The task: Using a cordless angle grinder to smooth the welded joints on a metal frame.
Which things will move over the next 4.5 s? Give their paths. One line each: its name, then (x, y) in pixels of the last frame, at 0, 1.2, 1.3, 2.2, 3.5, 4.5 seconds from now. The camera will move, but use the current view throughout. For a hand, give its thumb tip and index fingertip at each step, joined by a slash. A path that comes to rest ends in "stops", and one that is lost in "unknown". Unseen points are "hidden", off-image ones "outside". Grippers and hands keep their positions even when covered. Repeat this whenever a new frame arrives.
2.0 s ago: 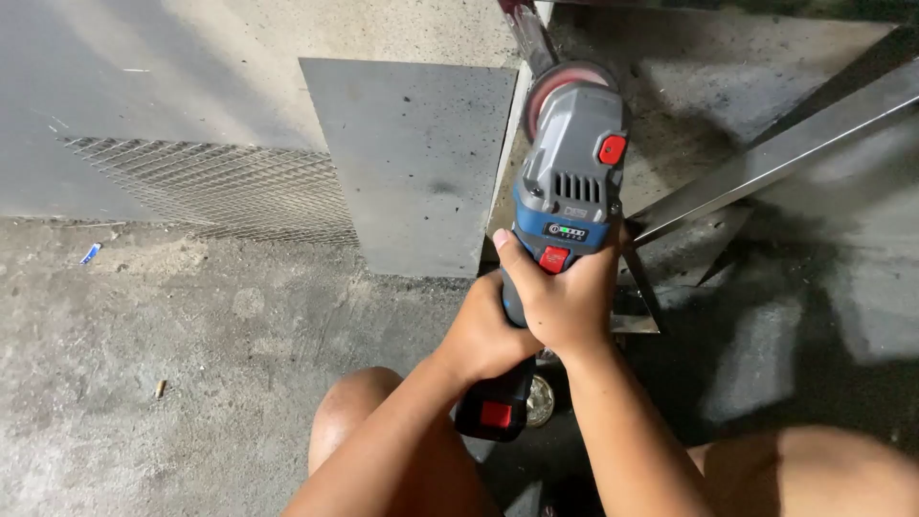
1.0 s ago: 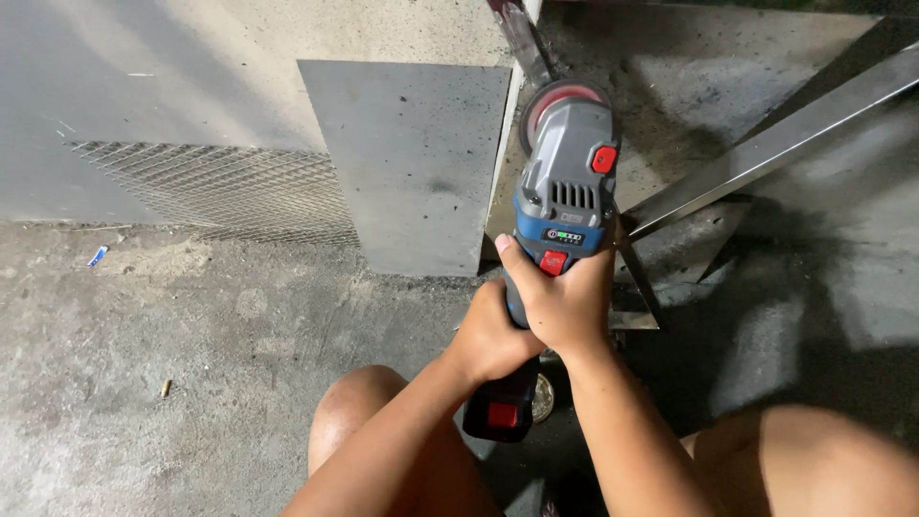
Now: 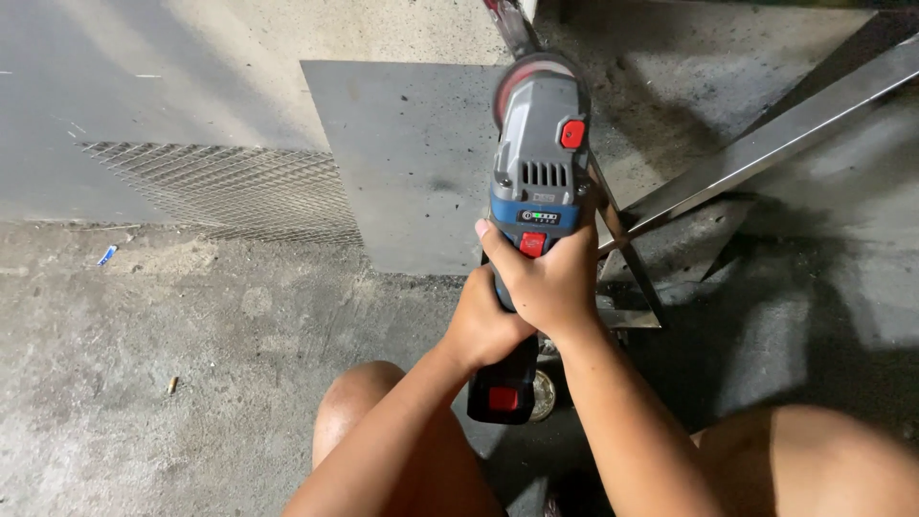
blue and gray cordless angle grinder: (533, 233) (539, 254) (541, 255) (528, 210) (528, 203) (689, 317)
left hand: (549, 311)/(537, 303) (546, 322)/(537, 311) (546, 323)/(537, 311) (556, 290)/(547, 279) (548, 284)/(538, 278) (482, 444)/(461, 444)
right hand: (486, 225)/(534, 175) (489, 246)/(539, 200) (494, 248)/(541, 203) (487, 210)/(541, 149) (476, 201)/(526, 149) (660, 314)/(684, 257)

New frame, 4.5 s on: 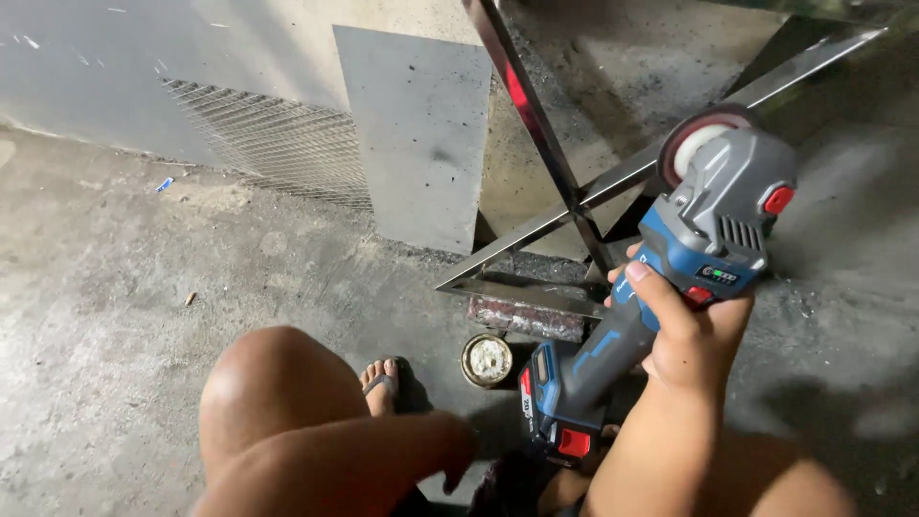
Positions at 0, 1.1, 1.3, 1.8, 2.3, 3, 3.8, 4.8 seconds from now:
blue and gray cordless angle grinder: (669, 280) (621, 241) (587, 196) (578, 205) (570, 219) (527, 198) (533, 223) (536, 222)
left hand: (469, 402)/(449, 399) (481, 298)/(469, 298) (470, 297)/(460, 298) (471, 292)/(465, 298) (529, 282)/(522, 299) (497, 259)/(519, 278) (532, 299)/(519, 276) (519, 297)/(520, 268)
right hand: (644, 273)/(675, 228) (572, 257)/(648, 181) (551, 209)/(618, 135) (538, 219)/(598, 157) (534, 230)/(585, 179) (477, 179)/(503, 177) (489, 199)/(513, 191) (499, 203)/(519, 181)

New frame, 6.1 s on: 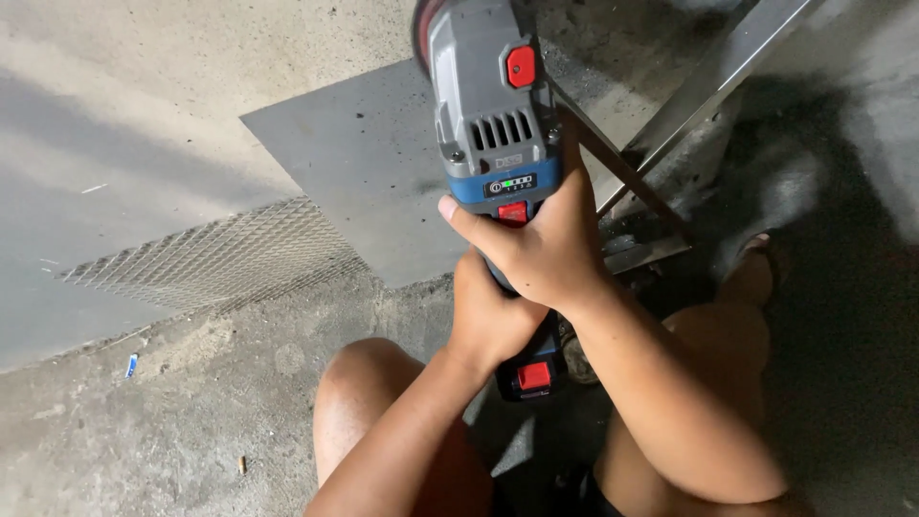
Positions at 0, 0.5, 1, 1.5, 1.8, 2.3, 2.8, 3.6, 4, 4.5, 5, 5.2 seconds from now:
blue and gray cordless angle grinder: (507, 198) (516, 204) (510, 215) (521, 227) (517, 211) (541, 230) (534, 221) (535, 223) (529, 206) (534, 224) (542, 224) (539, 213)
left hand: (547, 284)/(532, 251) (554, 282)/(543, 245) (555, 290)/(545, 249) (563, 297)/(556, 254) (568, 287)/(559, 245) (575, 301)/(564, 260) (590, 289)/(566, 260) (583, 292)/(560, 264) (580, 281)/(557, 254) (584, 292)/(560, 264) (592, 295)/(566, 267) (592, 288)/(566, 262)
right hand: (454, 207)/(496, 122) (465, 210)/(503, 116) (460, 224)/(499, 132) (474, 230)/(512, 149) (468, 220)/(514, 108) (493, 232)/(532, 147) (487, 216)/(522, 132) (482, 218)/(538, 124) (476, 207)/(525, 102) (485, 226)/(524, 143) (492, 212)/(517, 157) (492, 207)/(520, 141)

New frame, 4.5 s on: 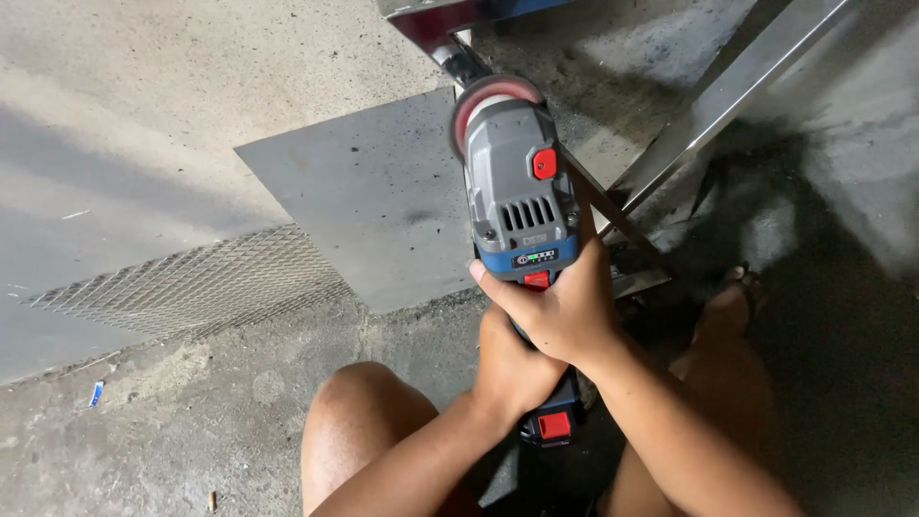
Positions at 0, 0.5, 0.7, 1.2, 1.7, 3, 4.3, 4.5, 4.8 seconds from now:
blue and gray cordless angle grinder: (530, 269) (537, 269) (534, 259) (529, 262) (541, 264) (533, 265) (511, 266) stops
right hand: (486, 272)/(521, 197) (492, 260)/(514, 210) (492, 255)/(517, 196) (484, 267)/(526, 184) (493, 261)/(515, 220) (491, 266)/(519, 210) (455, 270)/(494, 185) (461, 274)/(496, 196) (465, 280)/(506, 196)

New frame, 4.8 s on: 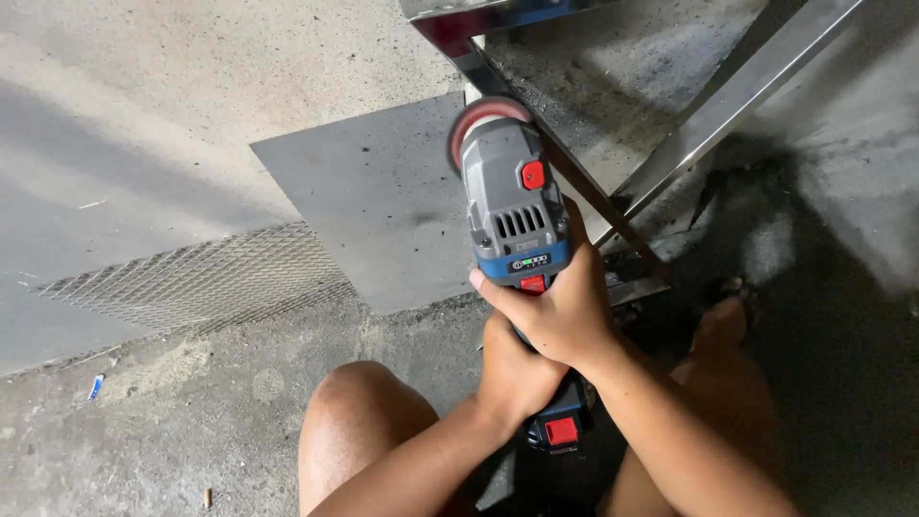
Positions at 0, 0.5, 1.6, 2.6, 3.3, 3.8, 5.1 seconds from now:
blue and gray cordless angle grinder: (526, 273) (542, 277) (548, 271) (548, 271) (553, 266) (546, 263) (555, 270)
left hand: (581, 340)/(561, 310) (594, 340)/(573, 316) (589, 335)/(566, 313) (582, 338)/(559, 322) (593, 334)/(571, 320) (591, 330)/(574, 311) (602, 332)/(581, 312)
right hand: (480, 281)/(521, 200) (491, 282)/(535, 211) (506, 269)/(526, 228) (503, 266)/(531, 225) (510, 262)/(540, 219) (506, 258)/(533, 213) (515, 266)/(545, 221)

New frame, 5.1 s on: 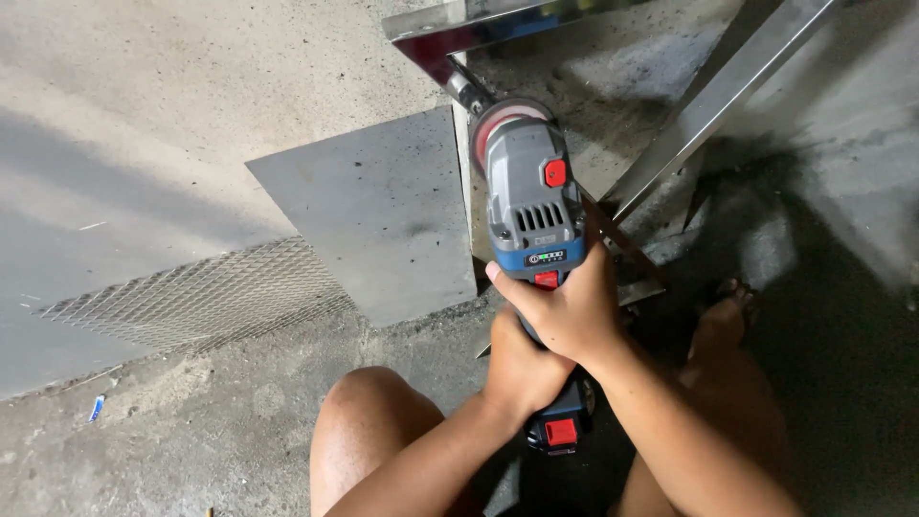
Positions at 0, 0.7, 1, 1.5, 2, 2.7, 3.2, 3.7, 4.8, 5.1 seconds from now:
blue and gray cordless angle grinder: (541, 270) (515, 253) (504, 258) (503, 263) (506, 268) (521, 279) (523, 277) (531, 279) (513, 264) (514, 272)
left hand: (590, 330)/(569, 311) (572, 320)/(548, 291) (556, 323)/(541, 290) (547, 328)/(537, 294) (554, 331)/(540, 300) (570, 341)/(550, 315) (572, 337)/(550, 317) (576, 337)/(551, 318) (564, 323)/(541, 307) (568, 330)/(544, 314)
right hand: (502, 268)/(530, 223) (471, 251)/(506, 185) (456, 264)/(495, 175) (455, 270)/(491, 174) (457, 269)/(491, 189) (474, 280)/(508, 222) (481, 276)/(508, 230) (489, 273)/(507, 232) (461, 266)/(508, 184) (470, 270)/(503, 197)

